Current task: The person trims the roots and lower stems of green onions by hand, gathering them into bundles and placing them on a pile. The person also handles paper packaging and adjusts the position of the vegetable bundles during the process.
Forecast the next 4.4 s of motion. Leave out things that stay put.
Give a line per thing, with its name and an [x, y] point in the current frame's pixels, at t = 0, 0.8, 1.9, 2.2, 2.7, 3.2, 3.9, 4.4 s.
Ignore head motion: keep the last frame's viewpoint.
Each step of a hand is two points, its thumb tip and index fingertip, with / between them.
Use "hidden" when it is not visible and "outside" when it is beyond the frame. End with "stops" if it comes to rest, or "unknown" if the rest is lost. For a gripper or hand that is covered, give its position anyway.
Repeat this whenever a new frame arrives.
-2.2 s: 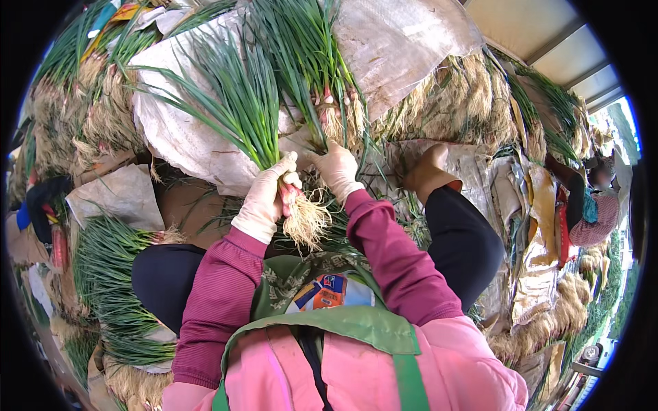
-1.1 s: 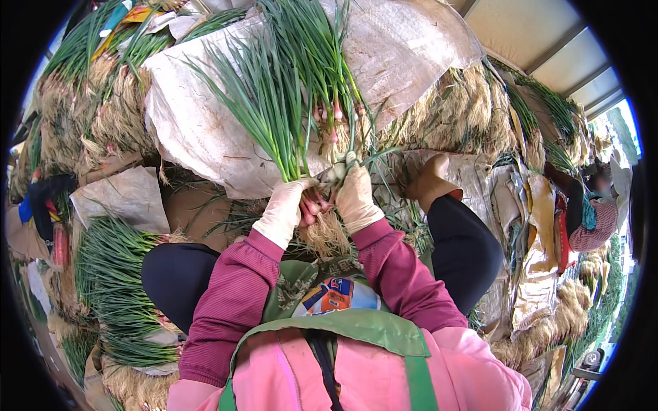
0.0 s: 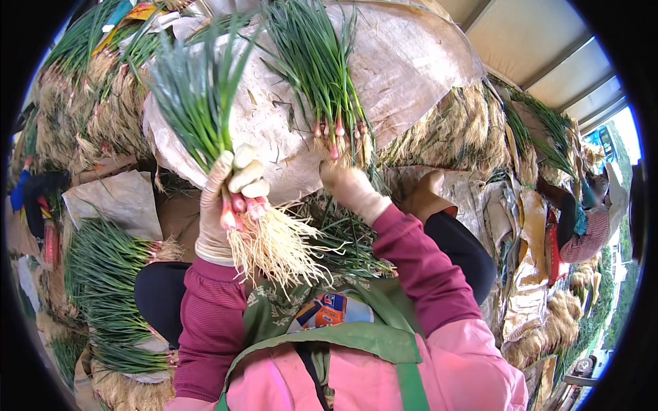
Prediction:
large bunch of green onions: [214, 149] [262, 163] [275, 172] [257, 159] [243, 136] [246, 149] [249, 148] [254, 163]
left hand: [219, 149]/[233, 159] [297, 177]/[308, 197] [299, 203]/[313, 197] [267, 176]/[278, 198] [266, 156]/[281, 151] [279, 167]/[286, 167] [274, 173]/[283, 180] [276, 186]/[287, 185]
right hand: [333, 181]/[331, 183] [317, 209]/[321, 198] [312, 183]/[299, 173] [367, 229]/[370, 226] [324, 113]/[330, 113] [308, 188]/[316, 178] [292, 147]/[301, 150] [299, 155]/[296, 157]

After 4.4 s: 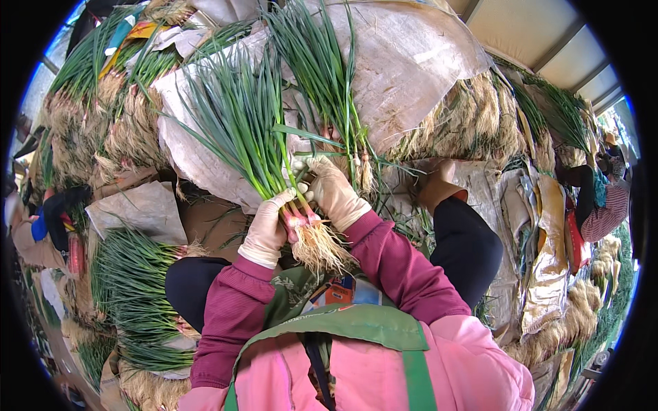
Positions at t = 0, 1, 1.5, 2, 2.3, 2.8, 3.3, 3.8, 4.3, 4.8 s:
large bunch of green onions: [267, 170] [279, 163] [286, 168] [266, 157] [253, 157] [238, 149] [240, 154] [244, 159] [247, 163] [260, 174]
loose handful of green onions: hidden hidden [355, 130] [370, 165] [363, 145] [430, 130] [309, 103] [309, 103] hidden hidden
left hand: [290, 189]/[300, 187] [313, 203]/[318, 213] [307, 192]/[310, 202] [290, 166]/[295, 176] [279, 173]/[286, 176] [269, 160]/[276, 160] [265, 160]/[283, 154] [274, 163]/[276, 173] [278, 172]/[289, 180] [293, 187]/[301, 197]
right hand: [310, 158]/[307, 160] [312, 154]/[311, 150] [315, 161]/[319, 159] [380, 179]/[393, 163] [347, 177]/[359, 174] [421, 156]/[430, 155] [368, 44]/[365, 40] [349, 182]/[364, 172] [386, 84]/[377, 89] [324, 217]/[314, 200]

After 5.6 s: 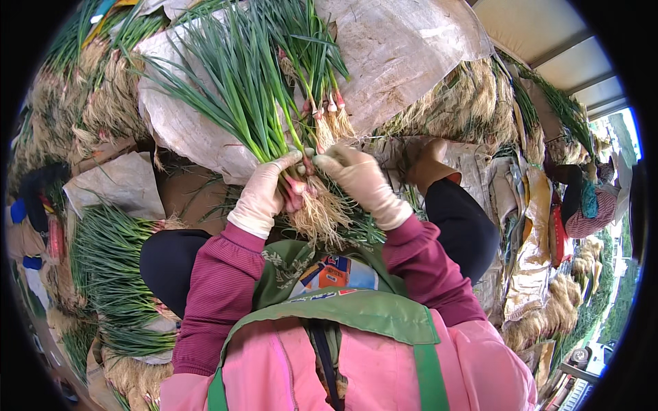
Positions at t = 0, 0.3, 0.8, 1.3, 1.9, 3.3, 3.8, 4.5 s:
large bunch of green onions: [261, 139] [243, 141] [238, 135] [257, 141] [256, 141] [256, 131] [240, 133] [252, 137]
left hand: [297, 154]/[308, 154] [273, 153]/[288, 150] [271, 148]/[277, 143] [291, 159]/[298, 163] [284, 160]/[298, 156] [289, 149]/[299, 149] [270, 150]/[282, 150] [288, 151]/[300, 150]
right hand: [320, 160]/[328, 161] [304, 183]/[306, 176] [331, 135]/[340, 126] [297, 144]/[288, 139] [317, 181]/[311, 167] [314, 178]/[314, 172] [311, 108]/[325, 110] [337, 142]/[340, 135]

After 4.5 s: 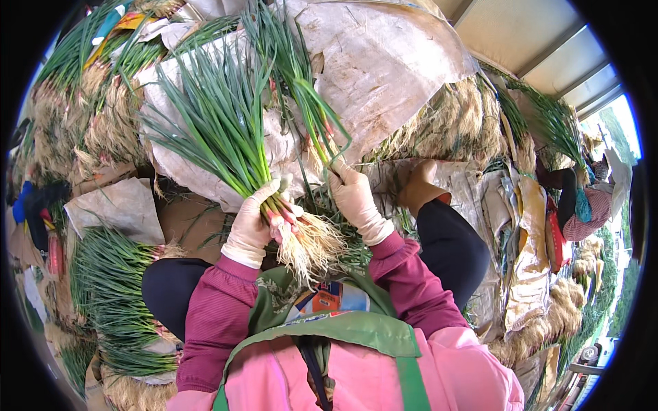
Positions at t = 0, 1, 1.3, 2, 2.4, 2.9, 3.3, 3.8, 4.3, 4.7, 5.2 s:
large bunch of green onions: [245, 170] [251, 180] [255, 180] [253, 179] [259, 180] [266, 179] [218, 171] [221, 159] [221, 169] [178, 186] [170, 287]
left hand: [278, 183]/[289, 181] [277, 205]/[286, 198] [282, 205]/[293, 199] [281, 200]/[294, 194] [289, 201]/[301, 202] [293, 198]/[306, 206] [231, 184]/[250, 171] [238, 172]/[248, 155] [251, 179]/[265, 173] [188, 201]/[210, 182] [169, 340]/[200, 297]
right hand: [325, 172]/[327, 164] [294, 119]/[294, 122] [316, 103]/[317, 100] [335, 82]/[331, 77] [302, 138]/[293, 144] [322, 146]/[310, 147] [348, 181]/[351, 187] [304, 135]/[315, 133] [358, 123]/[344, 118] [286, 148]/[298, 119] [259, 150]/[253, 145]

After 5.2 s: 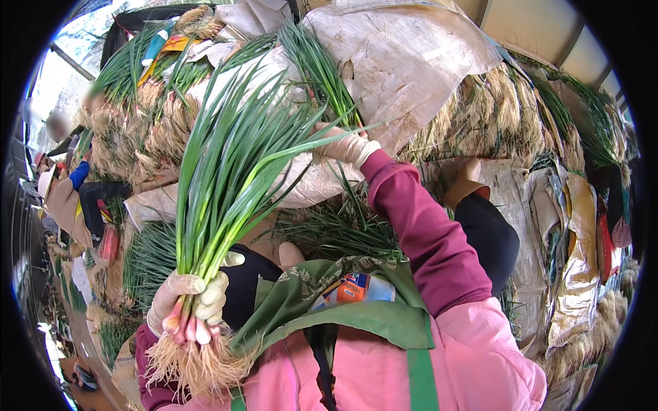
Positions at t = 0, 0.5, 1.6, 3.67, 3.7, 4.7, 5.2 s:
large bunch of green onions: [211, 236] [87, 171] [126, 217] hidden hidden hidden hidden
small bunch of green onions: hidden hidden hidden hidden hidden [328, 148] [290, 143]
left hand: [197, 274]/[235, 253] [46, 180]/[43, 172] [111, 189]/[102, 187] [168, 173]/[172, 163] [181, 161]/[188, 153] [326, 181]/[338, 185] [300, 158]/[312, 154]
right hand: [305, 145]/[300, 141] [359, 153]/[361, 158] [361, 81]/[350, 84] [370, 154]/[380, 146] [368, 152]/[377, 144] [331, 155]/[324, 157] [366, 195]/[371, 196]

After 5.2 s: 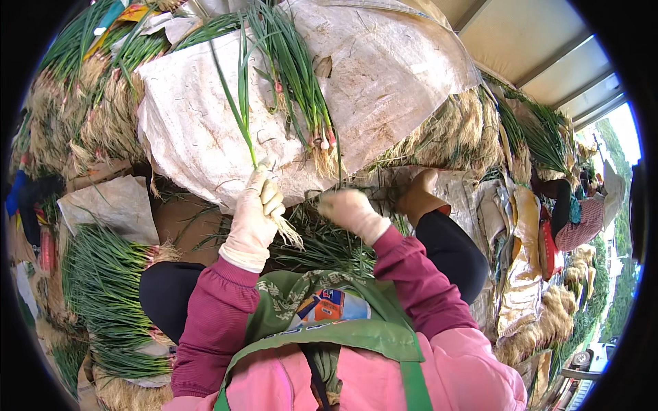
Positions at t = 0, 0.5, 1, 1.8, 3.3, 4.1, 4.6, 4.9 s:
small bunch of green onions: [250, 149] [251, 162] [271, 167] [254, 156] [279, 172] [263, 166] [278, 162] [282, 161]
left hand: [261, 169]/[275, 164] [275, 176]/[286, 175] [283, 183]/[291, 188] [269, 170]/[284, 173] [299, 188]/[306, 202] [285, 173]/[296, 180] [294, 174]/[306, 172] [299, 178]/[306, 187]
right hand: [325, 207]/[329, 207] [300, 165]/[307, 159] [290, 174]/[295, 176] [304, 150]/[314, 149] [304, 168]/[312, 172] [322, 156]/[329, 144] [306, 199]/[298, 201] [350, 206]/[357, 207]

